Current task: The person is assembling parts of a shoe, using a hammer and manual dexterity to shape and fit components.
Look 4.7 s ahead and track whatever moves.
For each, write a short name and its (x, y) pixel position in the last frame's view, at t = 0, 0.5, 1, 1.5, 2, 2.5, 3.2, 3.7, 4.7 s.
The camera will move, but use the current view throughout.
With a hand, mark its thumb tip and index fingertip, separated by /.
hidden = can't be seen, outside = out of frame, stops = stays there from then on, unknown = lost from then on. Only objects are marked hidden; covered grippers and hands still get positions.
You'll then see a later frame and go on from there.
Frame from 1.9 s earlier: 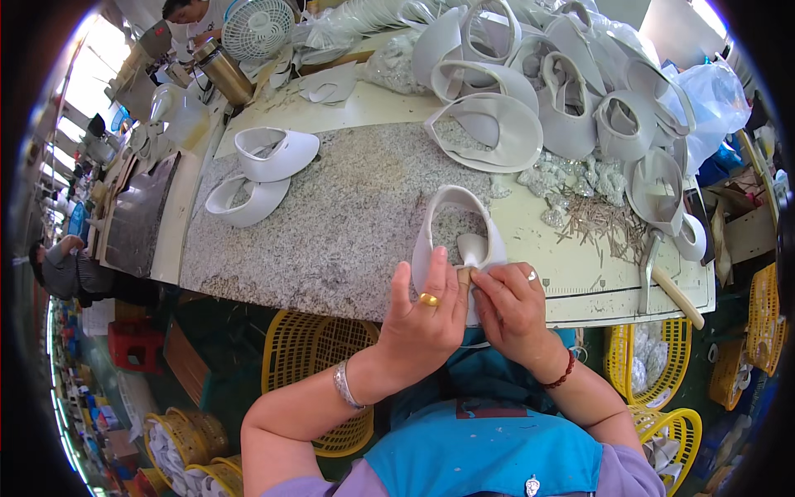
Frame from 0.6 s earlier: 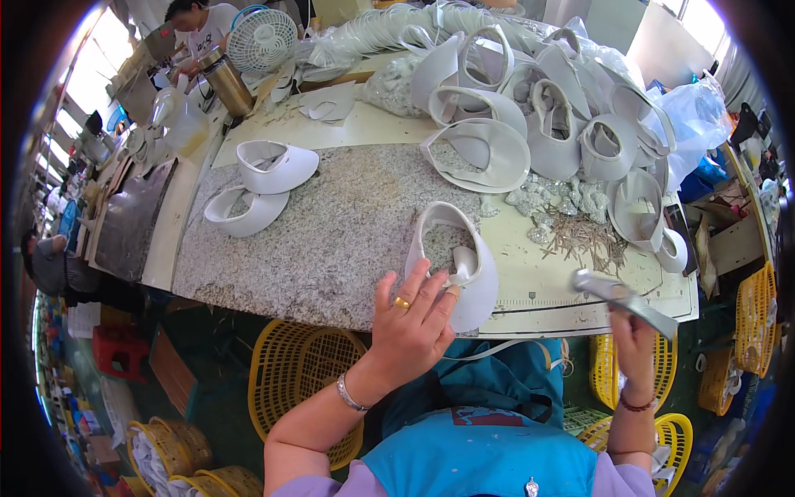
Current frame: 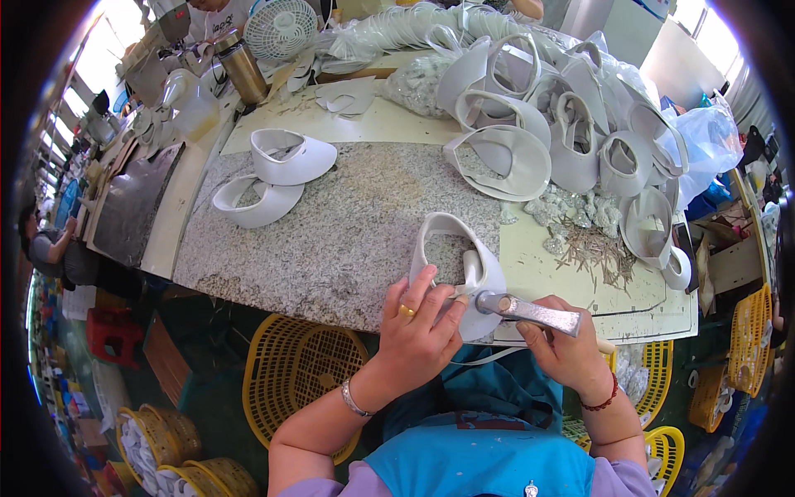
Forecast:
hammer with wooden handle: (547, 318) (538, 304) (540, 308) (542, 308) (541, 310) (546, 305) (540, 308) (558, 300) (639, 322)
white shoe upper: (458, 271) (458, 267) (460, 269) (463, 269) (464, 270) (464, 271) (460, 270) (462, 271) (331, 140)
white shoe upper: (293, 157) (293, 157) (293, 157) (293, 157) (293, 157) (293, 157) (293, 157) (293, 157) (265, 147)
left hand: (447, 322)/(459, 304) (445, 319)/(461, 300) (445, 319)/(459, 303) (446, 318)/(458, 303) (456, 311)/(454, 305) (450, 319)/(470, 294) (447, 317)/(461, 298) (449, 307)/(451, 276) (343, 167)/(344, 147)
right hand: (519, 325)/(527, 319) (512, 315)/(529, 312) (515, 316)/(528, 313) (514, 316)/(529, 313) (512, 321)/(529, 316) (512, 317)/(523, 312) (514, 318)/(527, 313) (519, 300)/(535, 296) (624, 312)/(630, 312)

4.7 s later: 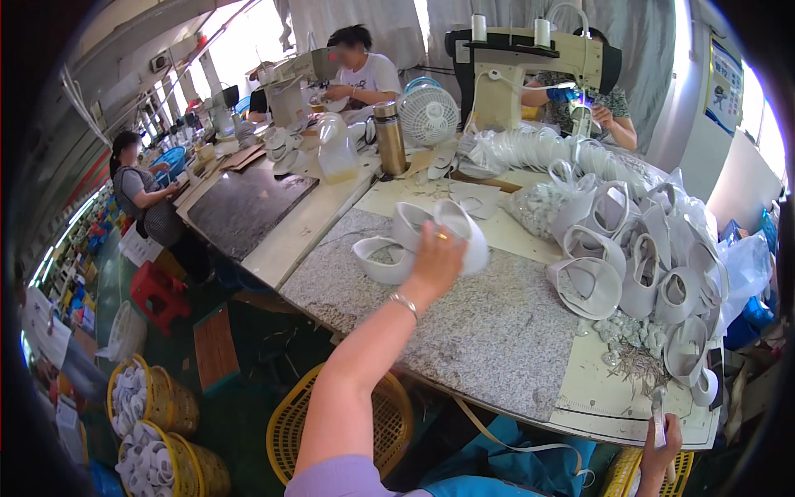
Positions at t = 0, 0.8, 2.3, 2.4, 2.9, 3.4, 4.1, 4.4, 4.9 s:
hammer with wooden handle: (661, 429) hidden (664, 414) stops
white shoe upper: (461, 236) (434, 211) stops
white shoe upper: (411, 224) (393, 208) stops
white shoe upper: (585, 287) (585, 287) (575, 290) (576, 289) (553, 335) (544, 339) stops
white shoe upper: (595, 245) (595, 245) (595, 245) (589, 249) (536, 309) (510, 308) stops
small sparkly white bow: (609, 356) (609, 356) (609, 356) (609, 356) (609, 356) (607, 370) (601, 367) (613, 371) (613, 375)
thin metal fastener strip: hidden hidden hidden hidden hidden hidden hidden (625, 369) (611, 387)
left hand: (461, 261)/(466, 244) outside/(632, 491) (546, 305)/(557, 296) (550, 311)/(560, 303) (564, 385)/(581, 362) (604, 378)/(605, 355) (607, 375)/(608, 367) (611, 371)/(609, 372) (610, 368)/(614, 368)
right hand: (650, 422)/(655, 423) (668, 410)/(673, 408) (667, 414)/(672, 407) (663, 407)/(667, 399) (598, 372)/(605, 364) (605, 388)/(612, 378) (623, 369)/(625, 367) (629, 373)/(630, 367) (607, 395)/(609, 389)

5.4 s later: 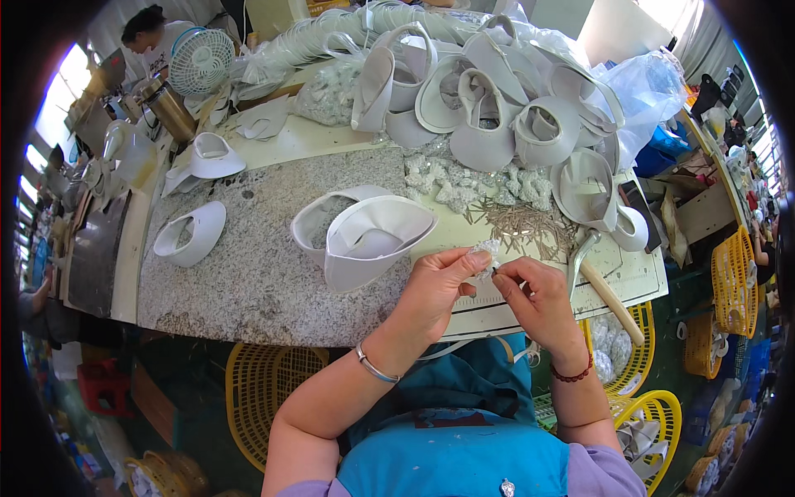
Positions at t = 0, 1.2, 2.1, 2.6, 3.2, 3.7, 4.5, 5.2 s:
white shoe upper: (375, 240) (375, 240) (375, 240) (375, 240) (375, 240) (375, 240) (379, 202) (248, 205)
white shoe upper: (327, 217) (327, 217) (327, 217) (327, 217) (327, 217) (327, 217) (409, 199) (378, 214)
small sparkly white bow: (484, 257) (490, 266) (497, 278) (496, 279) (498, 278) (507, 274) (400, 277) (391, 270)
left hand: (481, 256)/(487, 256) (486, 269)/(494, 278) (501, 285)/(492, 274) (500, 285)/(489, 276) (492, 283)/(493, 279) (487, 294)/(481, 275) (353, 202)/(365, 205) (211, 236)/(217, 242)
right hand: (499, 281)/(501, 278) (505, 276)/(501, 287) (506, 285)/(506, 292) (501, 289)/(508, 295) (502, 292)/(514, 290) (508, 279)/(510, 264) (402, 282)/(404, 267) (402, 264)/(405, 252)

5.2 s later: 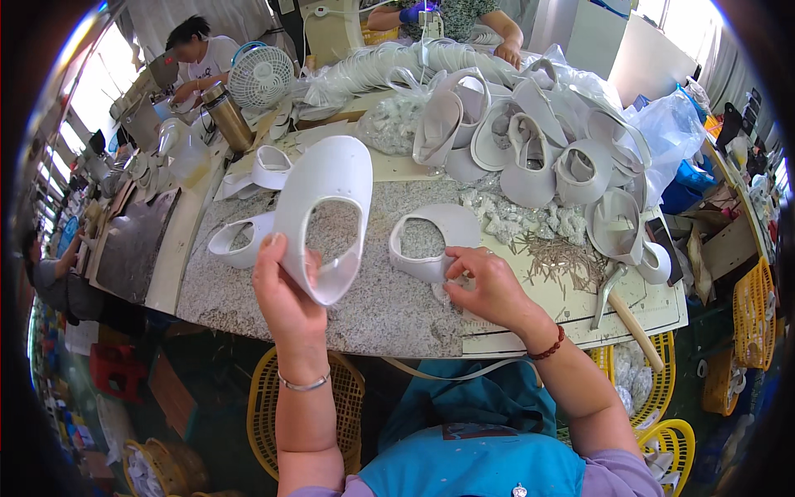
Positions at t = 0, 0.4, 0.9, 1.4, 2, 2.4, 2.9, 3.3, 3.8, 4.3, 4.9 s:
white shoe upper: (323, 217) (386, 272) (435, 307) (480, 301) (492, 312) (506, 308) (507, 320) (512, 318) (510, 318) (511, 315) (517, 320)
white shoe upper: (435, 240) (446, 212) stops
small sparkly white bow: (441, 292) (480, 254) (479, 314) (500, 305) (502, 330) (503, 334) (510, 345) (510, 348) (516, 350) (518, 332) (524, 330)
left hand: (285, 240)/(291, 247) (398, 322)/(392, 315) (425, 275)/(410, 263) (464, 292)/(454, 274) (455, 293)/(475, 275) (468, 294)/(486, 268) (489, 316)/(489, 295) (488, 314)/(491, 300) (496, 311)/(493, 287) (489, 302)/(500, 297) (506, 330)/(515, 315)
right hand: (451, 287)/(455, 276) (489, 258)/(496, 247) (488, 310)/(490, 301) (502, 312)/(510, 295) (499, 337)/(510, 327) (509, 339)/(518, 331) (506, 348)/(517, 336) (510, 356)/(519, 344) (527, 349)/(537, 331) (511, 336)/(526, 312) (508, 337)/(529, 322)

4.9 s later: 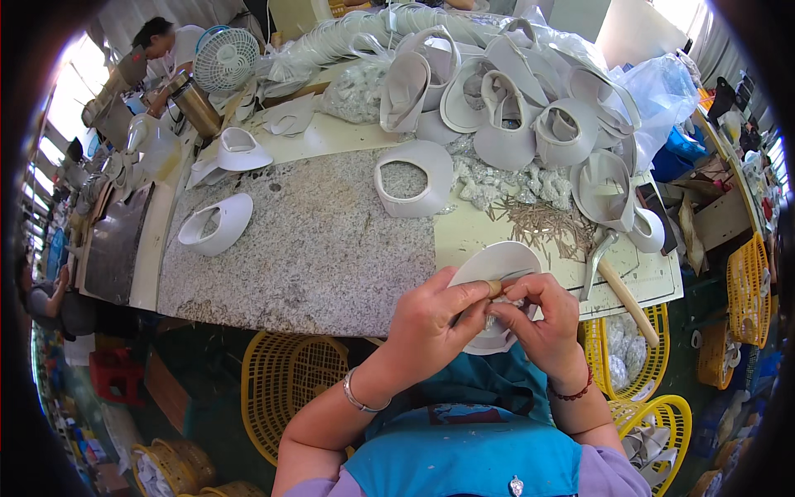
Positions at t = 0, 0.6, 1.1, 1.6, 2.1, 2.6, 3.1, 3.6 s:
white shoe upper: (494, 293) (491, 293) (493, 298) (493, 302) (496, 300) (515, 292) (520, 286) (523, 284)
left hand: (483, 304)/(491, 288) (482, 303)/(486, 287) (483, 305)/(488, 289) (478, 300)/(484, 288) (480, 304)/(486, 294) (487, 323)/(495, 292) stops
right hand: (486, 311)/(509, 295) (493, 315)/(502, 286) (497, 308)/(503, 291) (500, 305)/(505, 294) (500, 302)/(508, 294) (500, 307)/(507, 292) (501, 299)/(511, 283) (507, 296)/(513, 277)

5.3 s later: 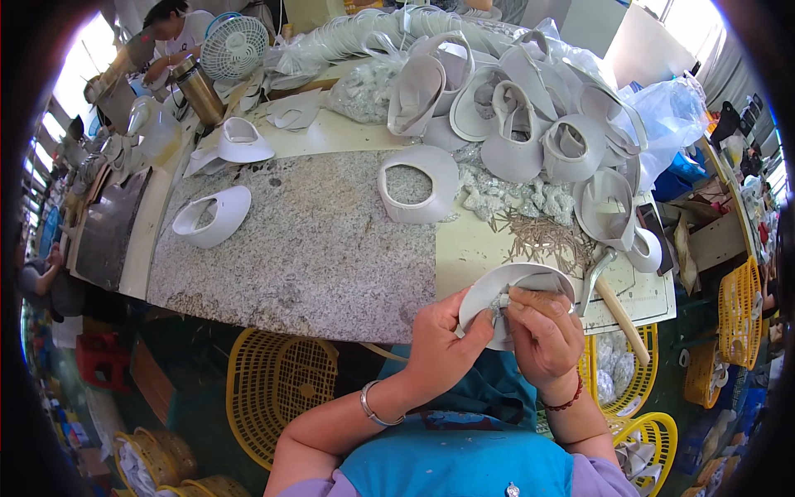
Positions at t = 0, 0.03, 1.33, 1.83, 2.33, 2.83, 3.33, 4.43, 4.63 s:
left hand: (487, 312)/(493, 293) (487, 312)/(493, 294) (494, 313)/(505, 286) (495, 300)/(503, 288) (501, 306)/(505, 284) (500, 311)/(507, 284) (504, 301)/(510, 293) stops
right hand: (510, 312)/(515, 304) (510, 311)/(515, 304) (515, 310)/(526, 303) (509, 309)/(524, 309) (515, 308)/(529, 309) (517, 312)/(534, 311) (515, 311)/(533, 317) (516, 308)/(534, 311) (516, 308)/(534, 310)

